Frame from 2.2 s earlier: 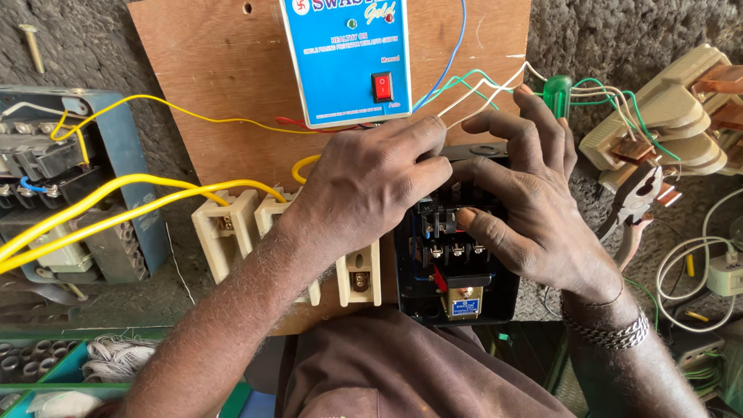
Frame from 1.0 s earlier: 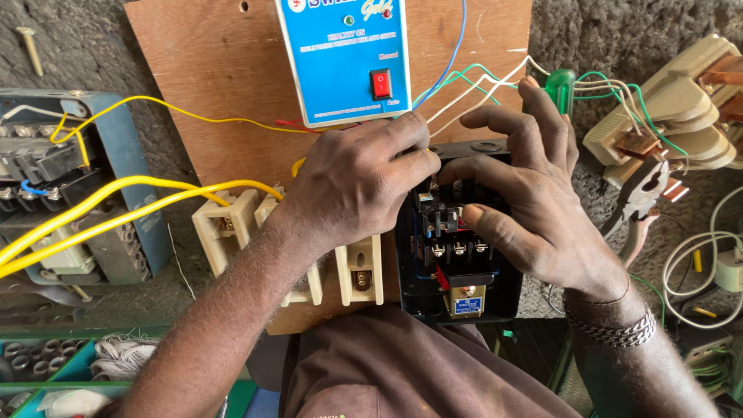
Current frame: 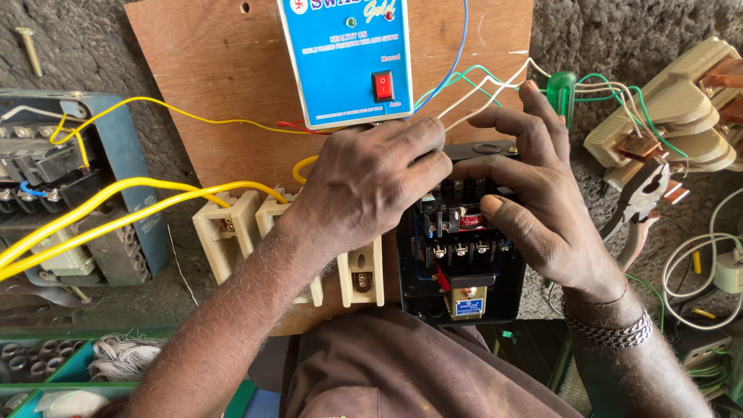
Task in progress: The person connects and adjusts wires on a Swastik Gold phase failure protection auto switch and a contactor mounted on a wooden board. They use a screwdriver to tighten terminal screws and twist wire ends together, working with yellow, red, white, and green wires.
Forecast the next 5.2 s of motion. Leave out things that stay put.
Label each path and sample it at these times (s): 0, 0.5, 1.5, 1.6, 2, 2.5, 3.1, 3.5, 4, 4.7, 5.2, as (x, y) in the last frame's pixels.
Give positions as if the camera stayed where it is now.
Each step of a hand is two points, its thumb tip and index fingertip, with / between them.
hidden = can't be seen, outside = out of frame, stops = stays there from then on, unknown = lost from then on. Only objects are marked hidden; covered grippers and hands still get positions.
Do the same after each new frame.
thin red wire: (304, 127) (305, 129) (462, 167) (467, 167) (473, 168) (468, 173) (520, 169) (502, 171) (463, 138) (460, 142) (455, 146)
left hand: (432, 162)/(431, 166) (431, 160)/(429, 169) (453, 174)/(452, 159) (460, 170)/(456, 158) (463, 170)/(460, 161) (456, 175)/(449, 167) (495, 186)/(482, 138) (486, 183)/(480, 170) (447, 143)/(435, 139) (441, 152)/(435, 145) (442, 153)/(436, 145)
right hand: (482, 210)/(457, 167) (511, 182)/(510, 158) (469, 188)/(485, 153) (463, 183)/(484, 147) (479, 167)/(488, 164) (479, 164)/(486, 166) (528, 162)/(525, 157) (552, 160)/(550, 160) (488, 163)/(493, 150) (501, 162)/(470, 152) (500, 167)/(466, 158)

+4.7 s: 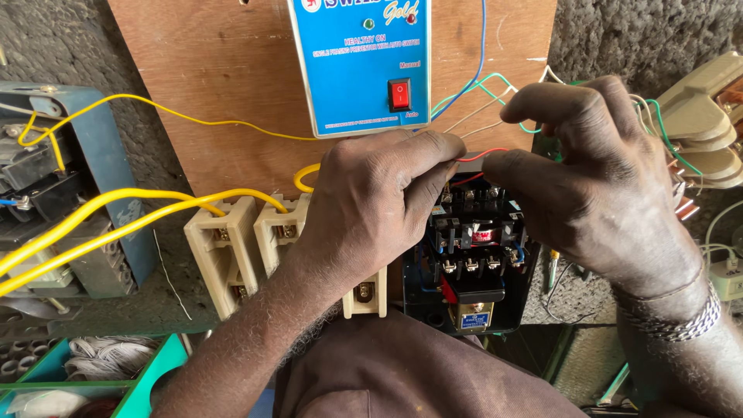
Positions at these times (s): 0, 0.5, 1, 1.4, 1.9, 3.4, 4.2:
thin red wire: (478, 156) (472, 159) (474, 161) (459, 157) (449, 191) (440, 199) (504, 187)
left hand: (459, 166)/(453, 158) (459, 166)/(453, 159) (456, 166)/(454, 154) (436, 186)/(433, 150) (436, 181)/(438, 181) (422, 191)/(426, 190) (523, 271)/(495, 216)
right hand: (519, 177)/(488, 167) (517, 182)/(483, 172) (487, 204)/(464, 175) (479, 196)/(456, 164) (502, 208)/(461, 190) (481, 200)/(452, 193) (516, 217)/(528, 194)

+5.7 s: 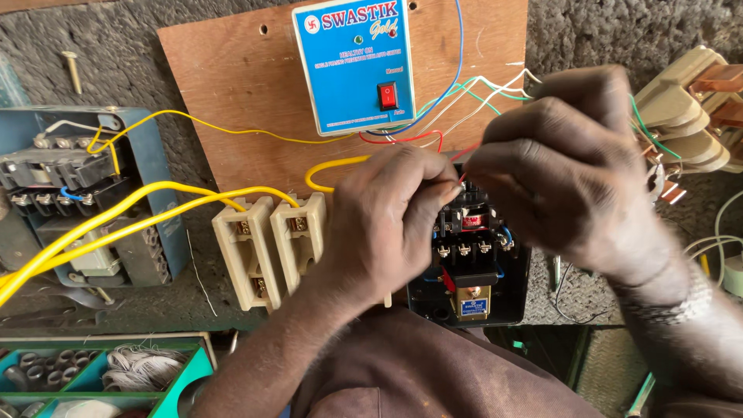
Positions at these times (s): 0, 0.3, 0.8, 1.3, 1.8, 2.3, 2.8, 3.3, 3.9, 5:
thin red wire: (462, 153) (464, 168) (451, 142) (439, 161) (468, 143) (453, 153) (448, 162) (445, 166) (443, 168) (466, 173)
left hand: (450, 181)/(440, 177) (436, 179)/(432, 174) (435, 182)/(413, 190) (434, 179)/(433, 178) (431, 188)/(427, 196) (435, 189)/(427, 190) (429, 181)/(435, 181) (429, 183)/(436, 187) (431, 186)/(430, 187) (432, 170)/(460, 149)
right hand: (471, 175)/(478, 160) (505, 181)/(474, 157) (504, 182)/(469, 160) (480, 177)/(469, 164) (512, 159)/(503, 141) (475, 170)/(502, 106) (468, 182)/(481, 143) (468, 184)/(476, 152) (462, 186)/(475, 161) (459, 183)/(468, 169)

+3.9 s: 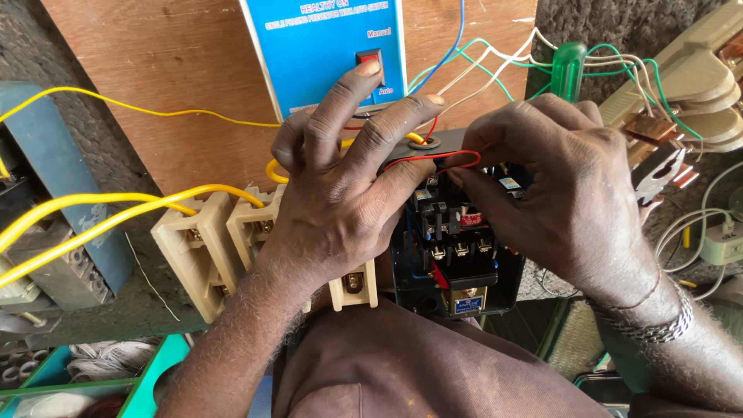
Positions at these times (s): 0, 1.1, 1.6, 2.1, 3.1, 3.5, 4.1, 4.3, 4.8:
thin red wire: (437, 156) (465, 162) (439, 168) (434, 164) (439, 162) (438, 159) (436, 163) (433, 160) (465, 145)
left hand: (422, 176)/(420, 177) (424, 158)/(459, 133) (419, 167)/(404, 184) (421, 168)/(404, 183) (408, 168)/(394, 189) (413, 169)/(403, 183) (426, 179)/(425, 183) (420, 174)/(420, 179) (440, 186)/(448, 168)
right hand: (460, 178)/(478, 149) (455, 173)/(467, 157) (446, 184)/(442, 158) (454, 187)/(452, 162) (454, 178)/(458, 163) (467, 207)/(467, 172) (459, 190)/(448, 164) (456, 184)/(437, 155) (468, 177)/(465, 141)

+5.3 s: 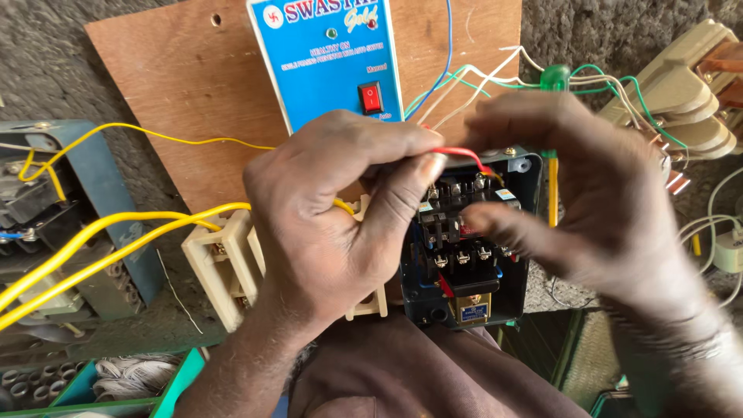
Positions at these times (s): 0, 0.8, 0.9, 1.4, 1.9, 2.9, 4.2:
thin red wire: (457, 151) (442, 199) (458, 196) (448, 190) (420, 145) (406, 150) (403, 161)
left hand: (437, 157)/(431, 140) (458, 209)/(438, 172) (460, 203)/(433, 192) (450, 197)/(429, 185) (411, 180)/(407, 176) (432, 183)/(405, 201) (432, 178)/(409, 198)
right hand: (463, 213)/(479, 139) (477, 189)/(477, 181) (479, 198)/(474, 187) (453, 198)/(477, 191) (483, 219)/(451, 184) (467, 230)/(448, 179) (462, 228)/(445, 178)

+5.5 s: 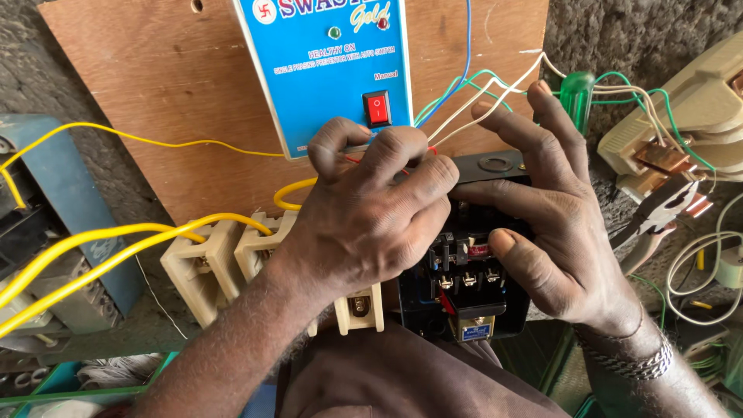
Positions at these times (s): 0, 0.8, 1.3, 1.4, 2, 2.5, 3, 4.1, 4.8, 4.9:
thin red wire: (406, 171) (348, 157) (355, 160) (359, 161) (452, 206) (471, 217) (433, 166) (386, 162) (388, 201) (389, 200)
left hand: (443, 196)/(422, 211) (441, 197)/(429, 205) (441, 194)/(423, 204) (443, 194)/(421, 204) (453, 203)/(442, 195) (458, 207)/(451, 211) (412, 185)/(420, 178) (425, 191)/(428, 184) (421, 204)/(446, 162) (422, 203)/(447, 163)
right hand: (488, 242)/(456, 187) (463, 249)/(454, 199) (485, 252)/(459, 197) (489, 248)/(461, 197) (463, 232)/(474, 199) (470, 208)/(486, 209) (481, 225)/(460, 192) (476, 250)/(468, 182) (499, 253)/(569, 166) (513, 250)/(599, 165)

